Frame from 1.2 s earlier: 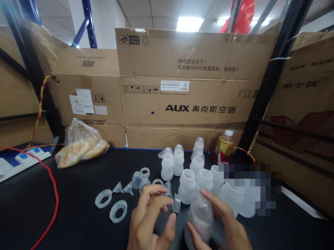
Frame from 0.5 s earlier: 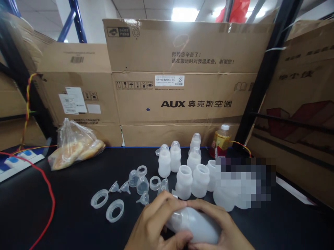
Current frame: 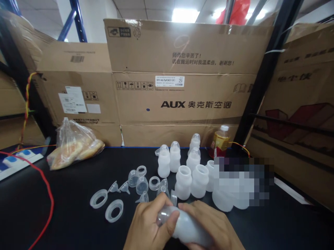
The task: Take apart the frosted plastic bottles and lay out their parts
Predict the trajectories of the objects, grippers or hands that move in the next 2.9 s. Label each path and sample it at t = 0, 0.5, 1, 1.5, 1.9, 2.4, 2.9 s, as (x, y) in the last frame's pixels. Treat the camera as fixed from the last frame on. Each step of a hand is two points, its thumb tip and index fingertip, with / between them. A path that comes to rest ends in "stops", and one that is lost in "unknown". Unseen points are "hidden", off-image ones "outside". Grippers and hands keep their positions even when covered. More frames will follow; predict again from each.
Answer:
frosted baby bottle with clear cap: (185, 226) (190, 221) (186, 222) (185, 218) (189, 219) (185, 222) (185, 219)
left hand: (178, 213)/(172, 219) (189, 237)/(187, 205) (183, 226)/(179, 205) (186, 227)/(173, 209) (185, 231)/(187, 213) (185, 223)/(173, 211) (184, 223)/(178, 205)
right hand: (185, 246)/(180, 209) (192, 222)/(185, 203) (188, 227)/(183, 205) (188, 226)/(184, 203) (190, 224)/(185, 203) (186, 228)/(182, 205) (187, 225)/(184, 202)

